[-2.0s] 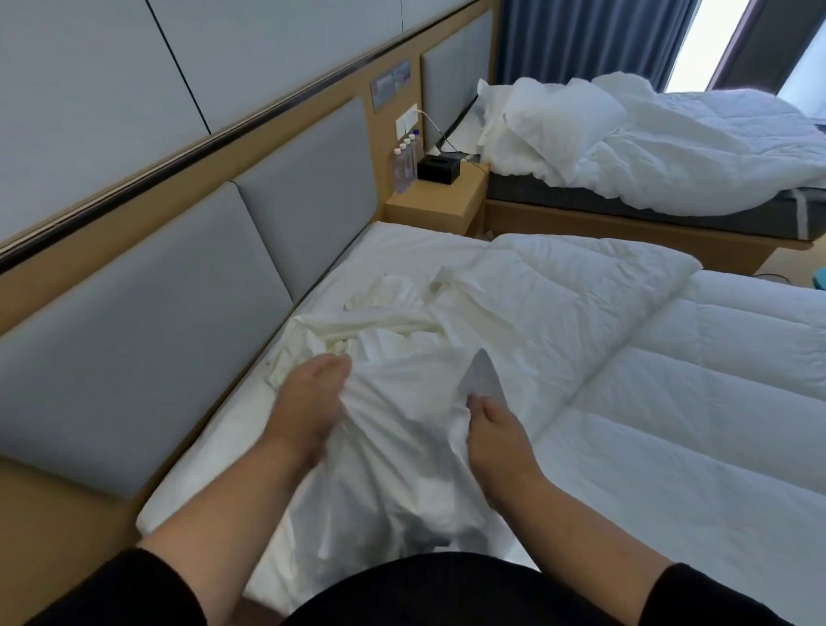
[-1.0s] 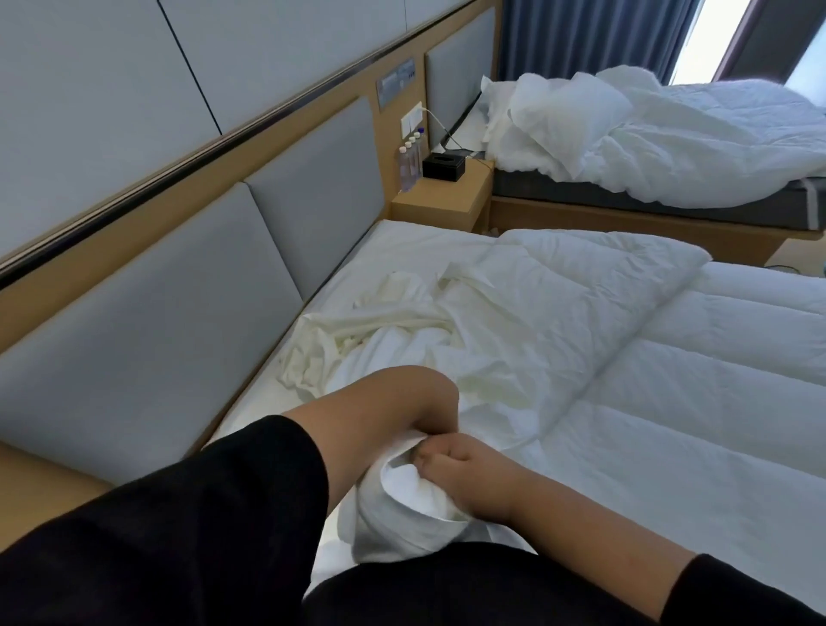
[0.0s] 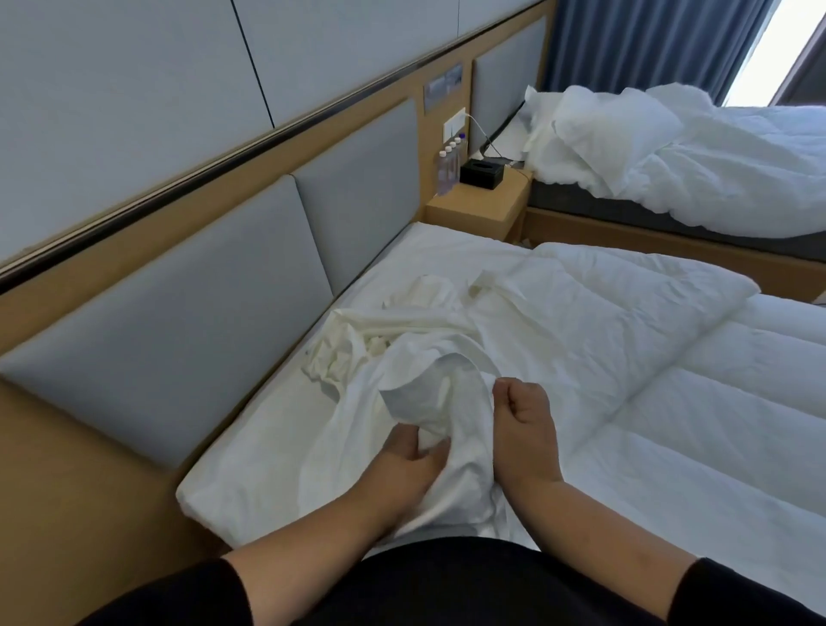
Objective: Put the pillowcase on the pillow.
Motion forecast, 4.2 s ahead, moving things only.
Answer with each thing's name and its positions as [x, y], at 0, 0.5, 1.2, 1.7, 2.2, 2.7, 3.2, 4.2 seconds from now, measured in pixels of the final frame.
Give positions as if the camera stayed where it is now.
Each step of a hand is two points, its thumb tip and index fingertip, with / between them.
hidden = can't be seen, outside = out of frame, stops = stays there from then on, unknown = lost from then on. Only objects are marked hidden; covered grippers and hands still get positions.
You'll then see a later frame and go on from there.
large white fabric cover: [432, 400] [468, 413] [471, 411] [444, 416] [426, 443] [441, 407] [422, 394] [432, 403]
left hand: [453, 432]/[442, 417] [445, 383]/[448, 379] [477, 397]/[475, 391] [422, 464]/[417, 488] [450, 408]/[444, 413] [392, 296]/[402, 306] [444, 453]/[434, 435] [412, 378]/[431, 407]
right hand: [495, 387]/[485, 407] [560, 363]/[557, 401] [482, 422]/[475, 429] [506, 361]/[492, 371] [427, 498]/[431, 518] [469, 459]/[464, 475] [473, 401]/[460, 421] [453, 441]/[453, 454]

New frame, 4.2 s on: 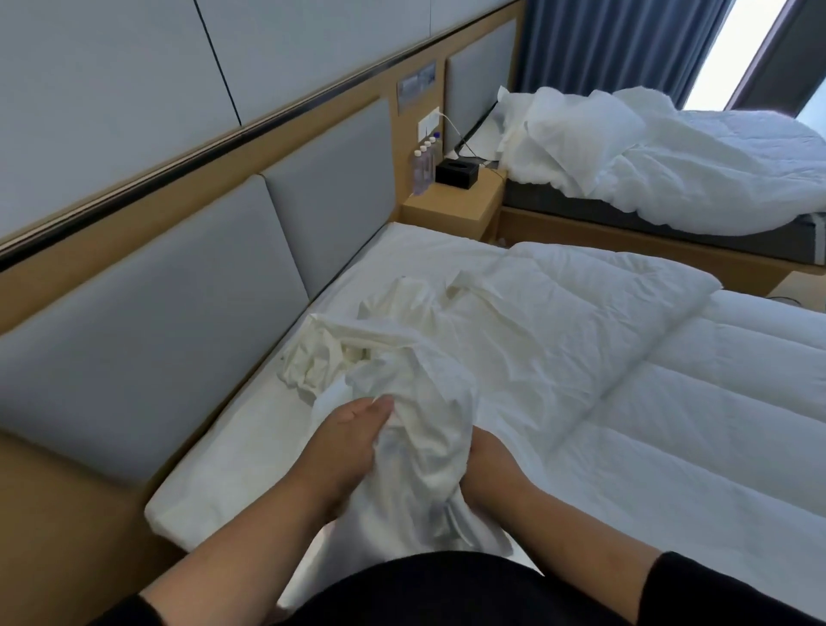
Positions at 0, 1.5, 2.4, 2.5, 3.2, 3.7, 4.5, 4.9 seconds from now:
large white fabric cover: [413, 413] [395, 428] [378, 425] [387, 422] [394, 407] [326, 387] [360, 388] [336, 394]
left hand: [392, 389]/[412, 418] [357, 470]/[352, 457] [353, 499]/[360, 512] [389, 495]/[370, 514] [377, 385]/[387, 402] [336, 381]/[338, 405] [356, 397]/[361, 393] [326, 396]/[330, 396]
right hand: [436, 449]/[436, 463] [428, 515]/[430, 511] [451, 452]/[454, 460] [458, 450]/[470, 456] [517, 497]/[529, 508] [404, 264]/[377, 249] [391, 420]/[376, 420] [353, 417]/[348, 415]

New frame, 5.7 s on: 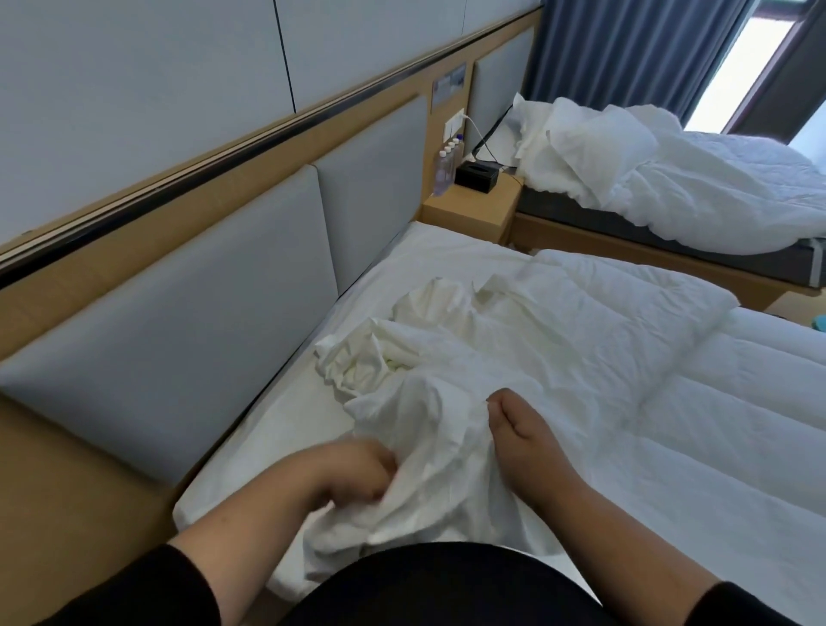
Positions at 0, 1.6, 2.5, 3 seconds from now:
large white fabric cover: [432, 419] [464, 407] [466, 399] [470, 382]
left hand: [387, 493]/[393, 495] [456, 385]/[467, 410] [441, 373]/[462, 391] [498, 432]/[501, 453]
right hand: [490, 405]/[490, 430] [525, 358]/[517, 392] [491, 402]/[490, 410] [527, 354]/[523, 359]

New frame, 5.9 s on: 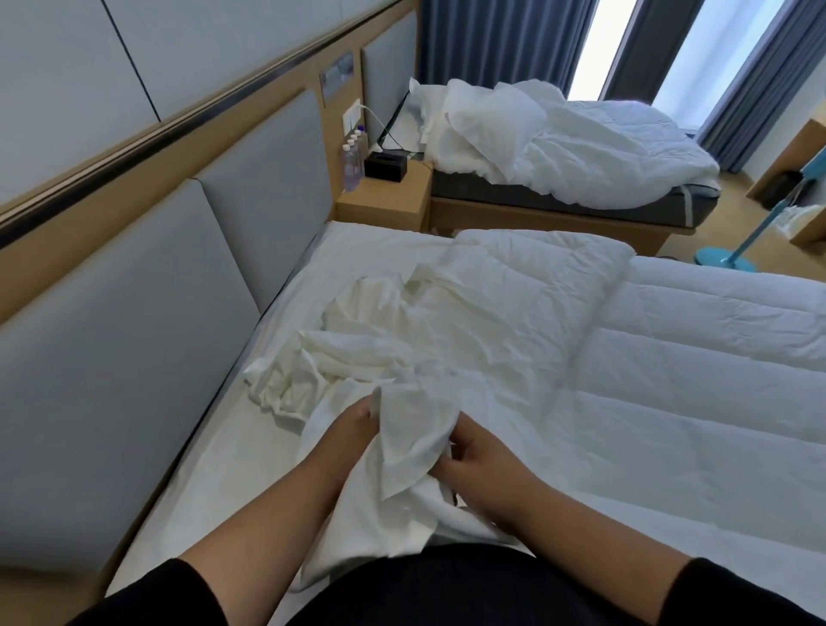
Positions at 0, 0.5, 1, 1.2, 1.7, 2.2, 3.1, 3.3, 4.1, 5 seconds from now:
large white fabric cover: [407, 407] [397, 402] [388, 397] [383, 407] [361, 424] [373, 425] [402, 416] [404, 412] [337, 426] [320, 436]

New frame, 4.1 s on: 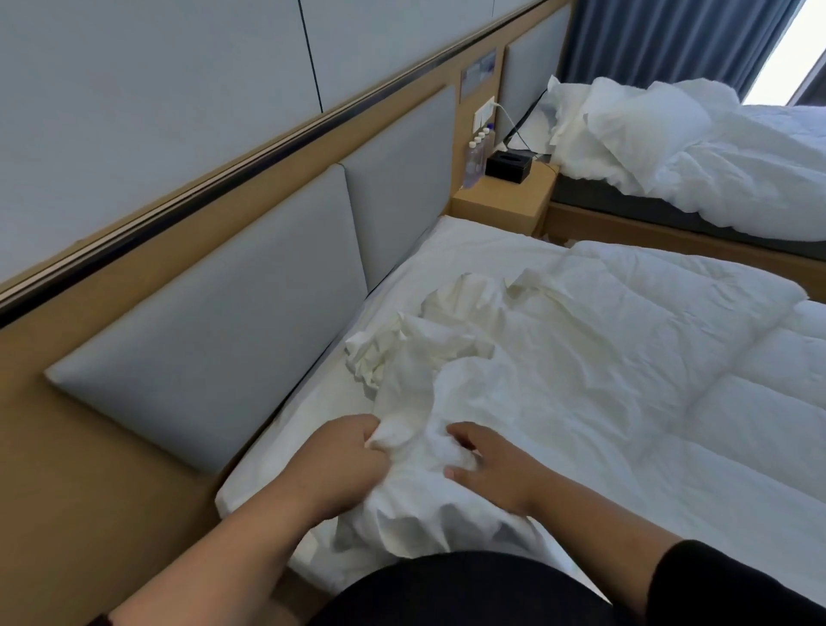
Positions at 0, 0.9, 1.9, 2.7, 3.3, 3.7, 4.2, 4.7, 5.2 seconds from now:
large white fabric cover: [432, 407] [418, 410] [435, 424] [458, 411] [511, 416] [491, 409] [499, 412] [509, 397] [502, 406]
left hand: [382, 466]/[382, 470] [398, 371]/[395, 388] [368, 475]/[394, 468] [449, 410]/[451, 420] [505, 422]/[488, 422] [474, 390]/[467, 429] [495, 403]/[504, 400] [490, 352]/[479, 384] [480, 416]/[477, 414]
right hand: [438, 470]/[443, 420] [404, 440]/[395, 425] [466, 337]/[457, 349] [495, 360]/[484, 371] unknown

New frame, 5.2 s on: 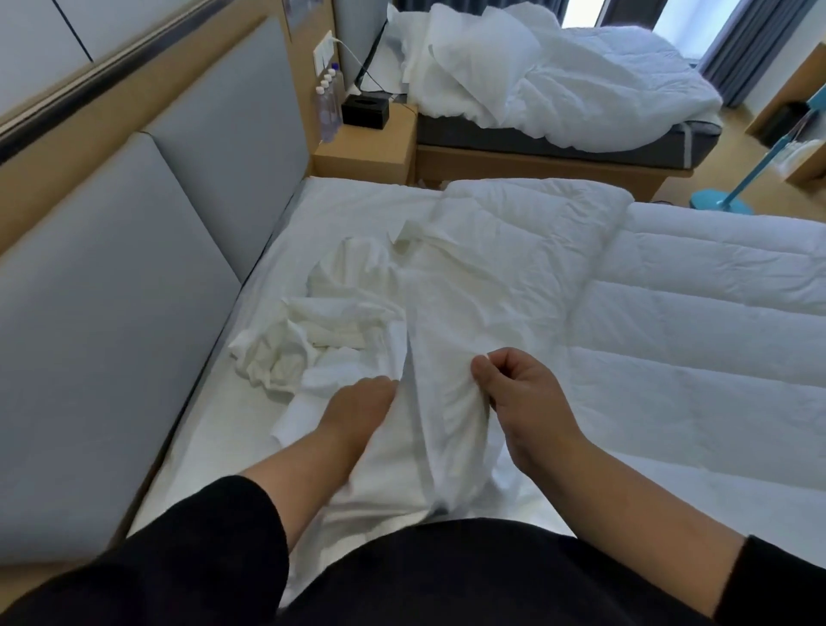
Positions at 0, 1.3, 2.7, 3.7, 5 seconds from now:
large white fabric cover: [407, 381] [460, 362] [411, 374] [390, 344] [451, 367]
left hand: [389, 394]/[386, 391] [453, 249]/[441, 237] [384, 331]/[365, 332] [381, 350]/[373, 366] [278, 230]/[257, 223]
right hand: [475, 358]/[474, 376] [534, 389]/[536, 370] [560, 385]/[498, 358] [376, 370]/[395, 357] [552, 532]/[566, 526]

